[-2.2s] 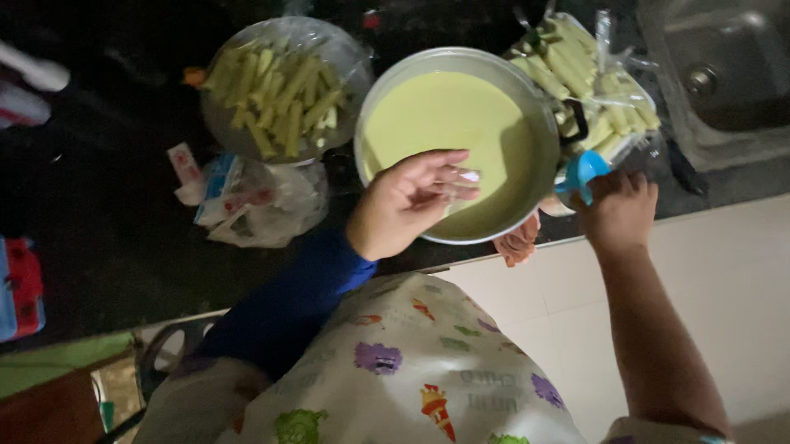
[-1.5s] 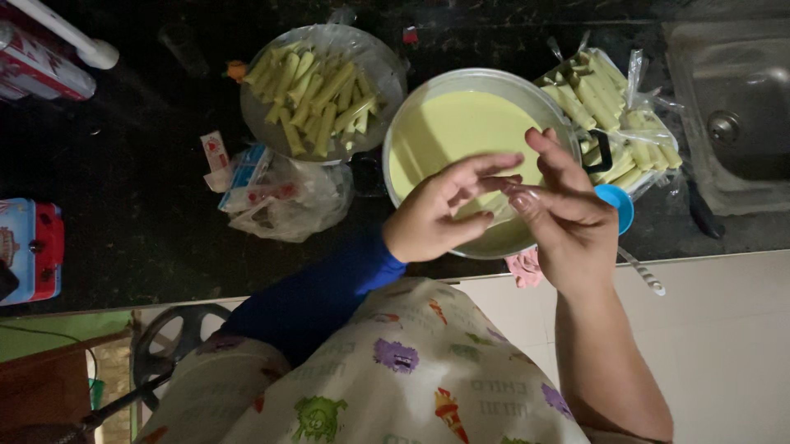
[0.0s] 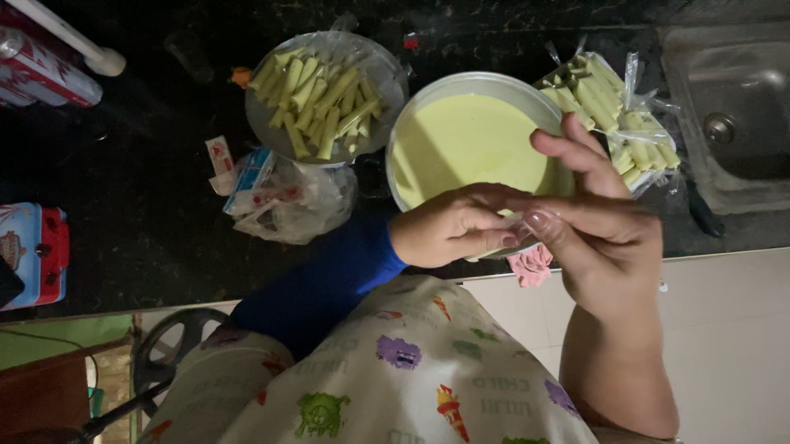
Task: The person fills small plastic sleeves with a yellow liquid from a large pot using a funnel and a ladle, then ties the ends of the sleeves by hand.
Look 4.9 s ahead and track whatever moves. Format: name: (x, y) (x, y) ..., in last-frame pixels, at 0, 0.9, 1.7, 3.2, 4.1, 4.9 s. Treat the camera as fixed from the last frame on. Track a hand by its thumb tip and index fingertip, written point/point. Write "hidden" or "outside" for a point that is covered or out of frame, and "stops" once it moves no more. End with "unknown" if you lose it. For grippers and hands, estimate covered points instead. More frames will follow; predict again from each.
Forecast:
small clear plastic sleeve: (504, 232) (506, 230) (508, 254) (506, 253) (503, 274) (508, 265)
left hand: (512, 246)/(525, 243) (510, 220)/(510, 240) (515, 237)/(535, 261) (523, 235)/(535, 254) (518, 250)/(544, 258) (527, 244)/(532, 259)
right hand: (527, 219)/(523, 201) (581, 189)/(569, 179) (565, 246)/(532, 203) (595, 233)/(576, 186) (554, 244)/(546, 240) (560, 225)/(568, 220)

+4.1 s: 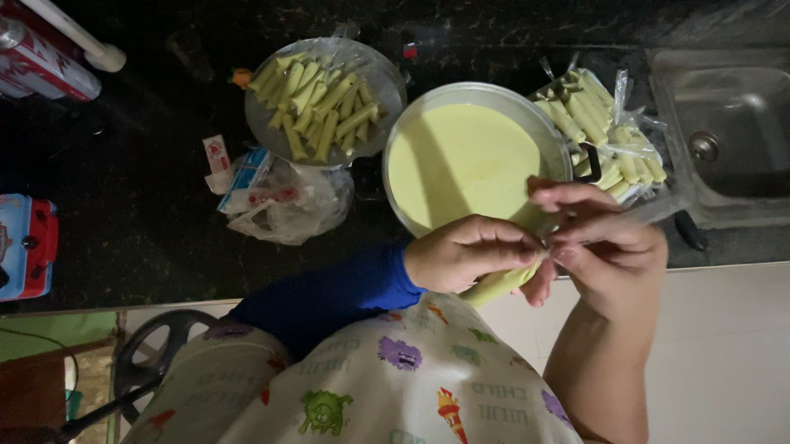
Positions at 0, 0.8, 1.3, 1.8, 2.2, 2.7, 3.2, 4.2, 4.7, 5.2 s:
small clear plastic sleeve: (509, 279) (514, 270) (479, 186) (483, 240) (436, 259) (428, 243) (482, 241) (503, 269) (512, 229) (511, 225)
left hand: (524, 256)/(549, 265) (532, 250)/(536, 266) (464, 141)/(483, 138) (490, 199)/(500, 210) (466, 228)/(477, 235) (468, 227)/(472, 234) (470, 255)/(462, 250) (505, 237)/(515, 234) (504, 217)/(511, 221) (503, 220)/(515, 220)
right hand: (561, 251)/(553, 246) (567, 233)/(575, 228) (481, 249)/(489, 235) (494, 232)/(524, 205) (535, 232)/(548, 230) (513, 248)/(510, 242) (517, 242)/(522, 236) (535, 244)/(531, 237) (502, 231)/(530, 230) (503, 229)/(514, 224)

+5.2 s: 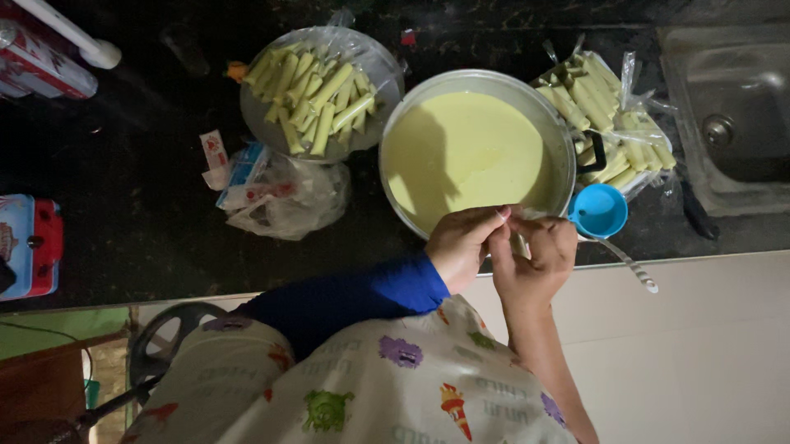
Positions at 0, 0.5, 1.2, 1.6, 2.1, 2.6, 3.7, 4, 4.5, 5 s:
small clear plastic sleeve: (507, 220) (517, 232) (491, 258) (501, 234) (492, 247) (483, 261) (322, 64) (305, 56) (305, 76) (305, 76)
left hand: (500, 214)/(513, 214) (503, 231)/(512, 225) (494, 225)/(509, 224) (498, 227)/(493, 231) (506, 251)/(515, 236) (492, 245)/(493, 257) (322, 83)/(327, 53) (303, 84)/(294, 61) (327, 196)/(316, 181) (280, 152)/(278, 163)
right hand: (499, 224)/(510, 218) (523, 235)/(530, 234) (510, 236)/(518, 229) (529, 225)/(532, 222) (510, 242)/(515, 238) (539, 238)/(551, 240) (531, 247)/(547, 219) (528, 248)/(536, 234) (501, 223)/(499, 216) (495, 233)/(494, 223)

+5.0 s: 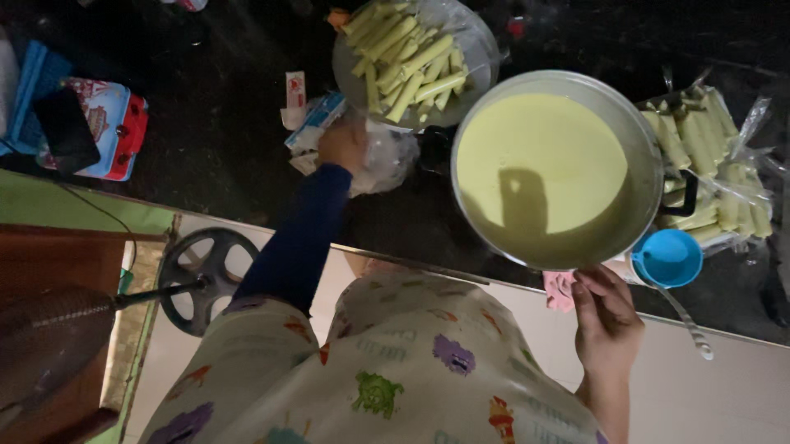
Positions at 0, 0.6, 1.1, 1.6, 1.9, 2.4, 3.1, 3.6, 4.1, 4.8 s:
blue plastic funnel: (668, 258) (668, 258) (668, 258) (668, 258) (668, 258) (668, 258) (668, 258) (695, 267) (743, 285) (691, 255)
small clear plastic sleeve: hidden (450, 184) (498, 206) (553, 277) (574, 294) (566, 294) (537, 299) (546, 278) (504, 280) (490, 292)
left hand: (364, 123)/(357, 134) (435, 172)/(453, 167) (479, 183)/(497, 186) (478, 281)/(490, 272) (476, 258)/(477, 251) (527, 229)/(540, 227) (597, 281)/(617, 267) (593, 267)/(606, 262) (574, 246)/(576, 253) (578, 251)/(579, 259)
right hand: (577, 283)/(580, 272) (507, 248)/(517, 206) (579, 250)/(533, 237) (621, 300)/(621, 291) (672, 345)/(667, 342) (603, 371)/(597, 371) (657, 293)/(682, 290) (664, 276)/(699, 280) (789, 327)/outside (722, 310)/(727, 314)

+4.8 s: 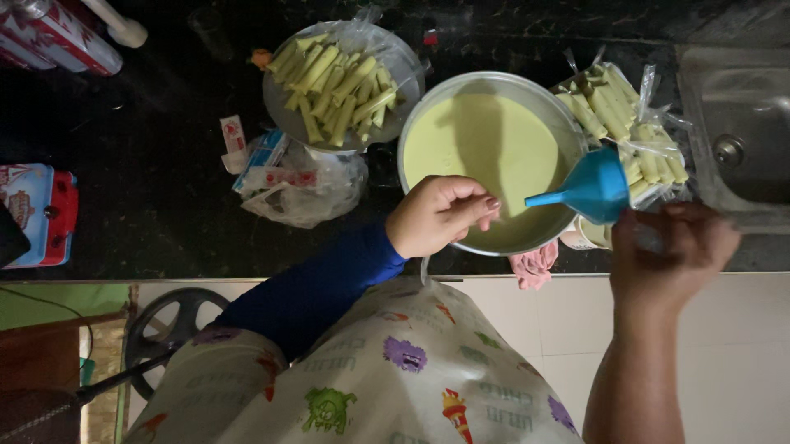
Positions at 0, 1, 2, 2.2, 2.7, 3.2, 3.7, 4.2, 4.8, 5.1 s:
blue plastic funnel: (592, 187) (623, 191) (588, 188) (574, 186) (525, 149) (495, 121) (496, 119) (489, 112) (466, 133) (462, 139)
white ladle: (661, 276) (661, 276) (661, 276) (661, 276) (661, 276) (655, 238) (570, 173) (526, 185) (546, 183) (542, 178)
small clear plastic sleeve: (426, 264) (478, 241) (464, 261) (475, 259) (469, 250) (451, 216) (445, 218) (440, 219) (416, 221) (413, 226)
left hand: (492, 206)/(497, 214) (494, 218)/(509, 222) (493, 222)/(510, 215) (492, 224)/(509, 224) (475, 210)/(488, 200) (461, 176)/(474, 160) (462, 174)/(471, 164) (452, 171)/(460, 158) (431, 180)/(437, 168) (426, 186)/(431, 173)
right hand: (635, 231)/(638, 233) (674, 253)/(689, 252) (633, 253)/(660, 247) (636, 252)/(656, 241) (631, 238)/(660, 256) (684, 273)/(684, 280) (579, 207)/(582, 198) (552, 216)/(551, 203) (575, 226)/(576, 211) (566, 219)/(568, 210)

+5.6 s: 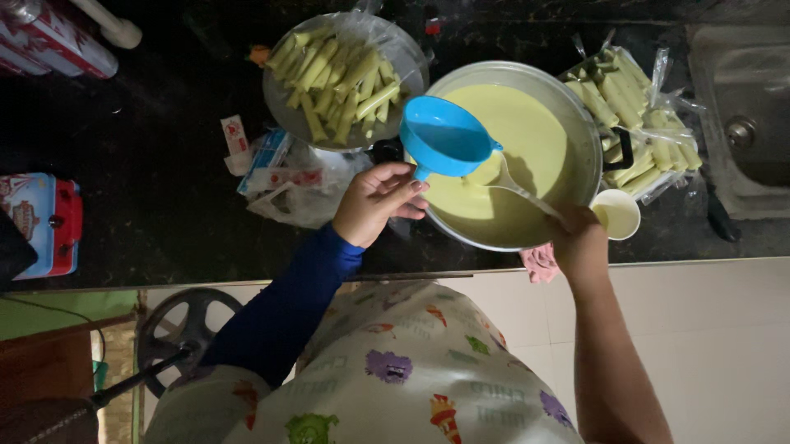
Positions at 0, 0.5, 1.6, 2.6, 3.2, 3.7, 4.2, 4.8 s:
blue plastic funnel: (444, 138) (446, 148) (475, 96) (503, 73) (494, 96) (468, 91) (461, 80) (664, 145)
white ladle: (509, 184) (546, 163) (573, 57) (741, 51) (621, 239) (589, 248) stops
small clear plastic sleeve: hidden hidden (419, 177) (444, 176) (440, 187) (416, 195) (397, 220) (423, 208)
left hand: (413, 187)/(417, 173) (417, 189)/(420, 178) (437, 150)/(444, 128) (455, 145)/(466, 124) (451, 160)/(458, 143) (430, 161)/(442, 143) (416, 183)/(430, 144) (442, 190)/(454, 157)
right hand: (549, 218)/(553, 207) (612, 206)/(617, 193) (726, 198)/(732, 168) (722, 261)/(731, 268) (653, 260)/(656, 259) (549, 131)/(563, 108) (566, 87)/(565, 91) (720, 196)/(720, 195)

